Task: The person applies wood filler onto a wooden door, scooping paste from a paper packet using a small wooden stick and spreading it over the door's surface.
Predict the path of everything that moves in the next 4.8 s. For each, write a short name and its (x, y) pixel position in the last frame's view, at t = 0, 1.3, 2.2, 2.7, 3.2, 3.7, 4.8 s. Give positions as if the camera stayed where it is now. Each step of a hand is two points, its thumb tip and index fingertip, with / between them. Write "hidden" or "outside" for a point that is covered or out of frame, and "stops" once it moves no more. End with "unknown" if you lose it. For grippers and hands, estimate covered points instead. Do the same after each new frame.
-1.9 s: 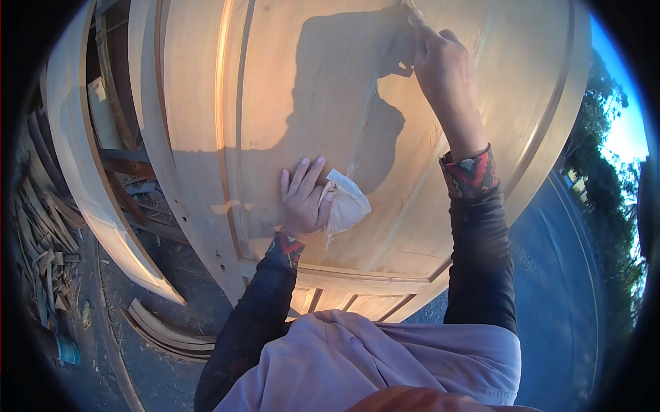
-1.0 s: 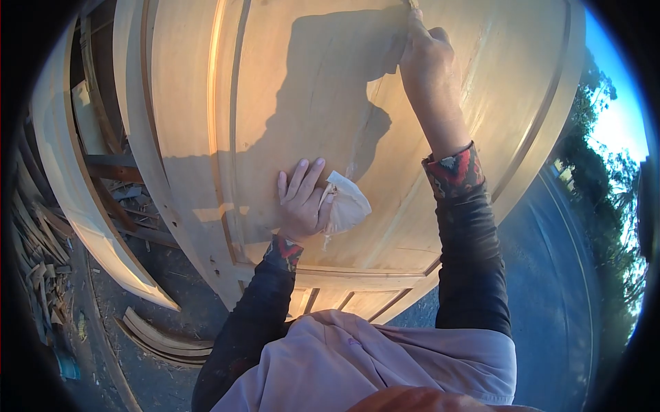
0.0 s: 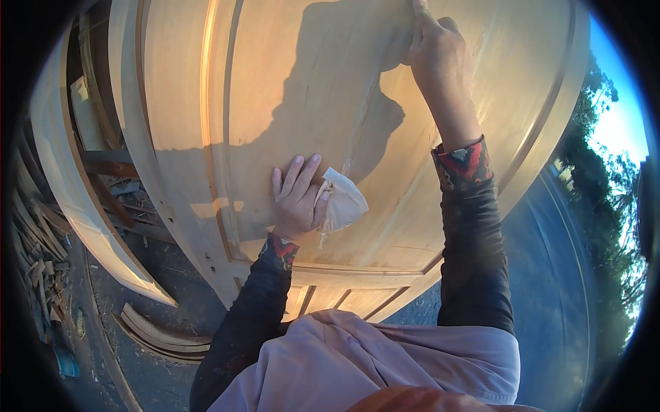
white packet of wood filler: (343, 201) (344, 201) (343, 202) (342, 202) (380, 256) (380, 284) (372, 292)
small wooden stick: hidden hidden hidden (406, 140) (419, 237) (417, 246) (393, 285)
left hand: (324, 192)/(318, 188) (325, 191)/(318, 190) (325, 192)/(317, 190) (324, 193)/(319, 189) (371, 241)/(369, 242) (388, 283)/(384, 274) (376, 285)/(369, 285)
right hand: (423, 21)/outside (436, 18)/outside (445, 22)/outside (423, 158)/(417, 138) (398, 256)/(395, 247) (413, 260)/(407, 262) (402, 290)/(394, 282)

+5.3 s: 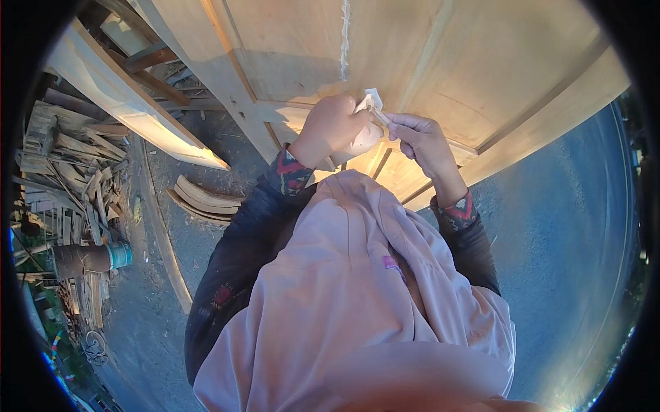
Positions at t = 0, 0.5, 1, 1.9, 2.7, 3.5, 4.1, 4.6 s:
white packet of wood filler: (365, 128) (330, 95) (286, 29) stops
small wooden stick: (384, 119) (370, 87) hidden hidden hidden hidden hidden hidden
left hand: (366, 116)/(355, 119) (325, 77)/(336, 77) (272, 26)/(276, 18) stops
right hand: (394, 129)/(383, 118) (383, 91)/(372, 85) unknown

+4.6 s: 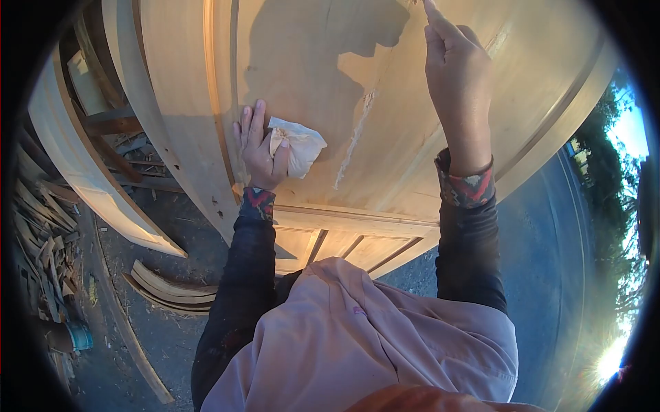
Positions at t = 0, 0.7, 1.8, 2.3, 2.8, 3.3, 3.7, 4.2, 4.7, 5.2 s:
small wooden stick: (421, 4) (407, 23) (429, 20) (407, 24) (405, 45) (404, 65) (402, 81) (413, 68) (394, 61) (401, 42)
right hand: (429, 33)/(423, 9) (395, 59)/(401, 32) (435, 37)/(429, 16) (410, 59)/(407, 35) (441, 20)/(432, 1) (448, 27)/(436, 7) (422, 93)/(411, 72) (412, 81)/(415, 58) (397, 103)/(392, 70) (400, 90)/(402, 55)

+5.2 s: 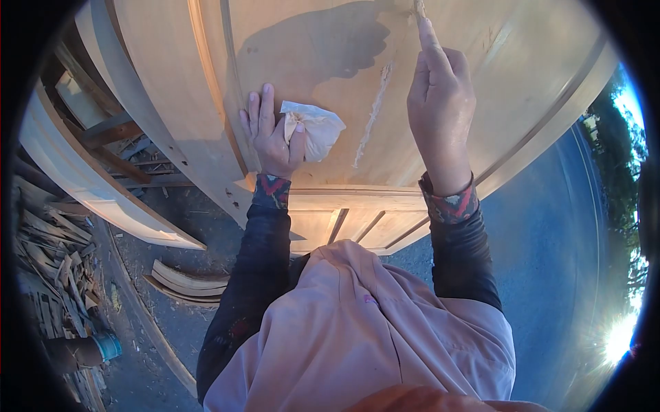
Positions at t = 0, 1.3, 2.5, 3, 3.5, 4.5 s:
white packet of wood filler: (315, 130) (315, 131) (314, 132) (356, 187) (441, 227) (443, 242)
small wooden stick: (420, 10) (437, 20) (449, 157) (469, 200) stops
left hand: (299, 124)/(295, 113) (301, 125)/(293, 113) (301, 125)/(296, 107) (341, 176)/(346, 168) (446, 216)/(443, 211) (452, 230)/(450, 222)
right hand: (422, 61)/(422, 24) (436, 56)/(436, 18) (457, 158)/(444, 135) (472, 211)/(468, 199) (455, 225)/(453, 212) (454, 223)/(454, 215)

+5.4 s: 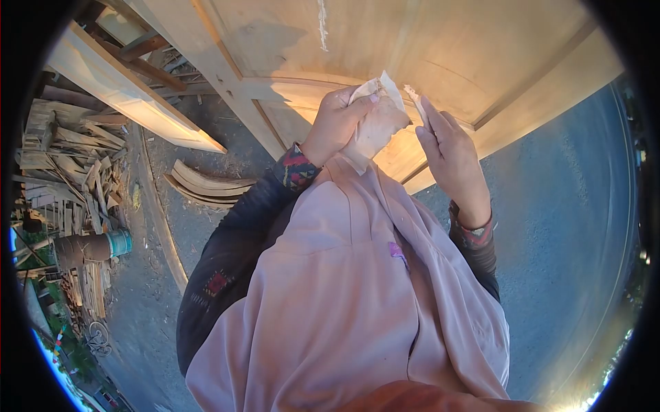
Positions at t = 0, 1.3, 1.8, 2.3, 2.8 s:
white packet of wood filler: (375, 122) (363, 113) (276, 13) outside outside
small wooden stick: (421, 109) (391, 118) (454, 20) hidden hidden
left hand: (373, 96)/(383, 96) (363, 94)/(359, 99) (255, 1)/outside outside outside
right hand: (420, 128)/(423, 99) (394, 115)/(385, 106) (458, 17)/(451, 1) unknown

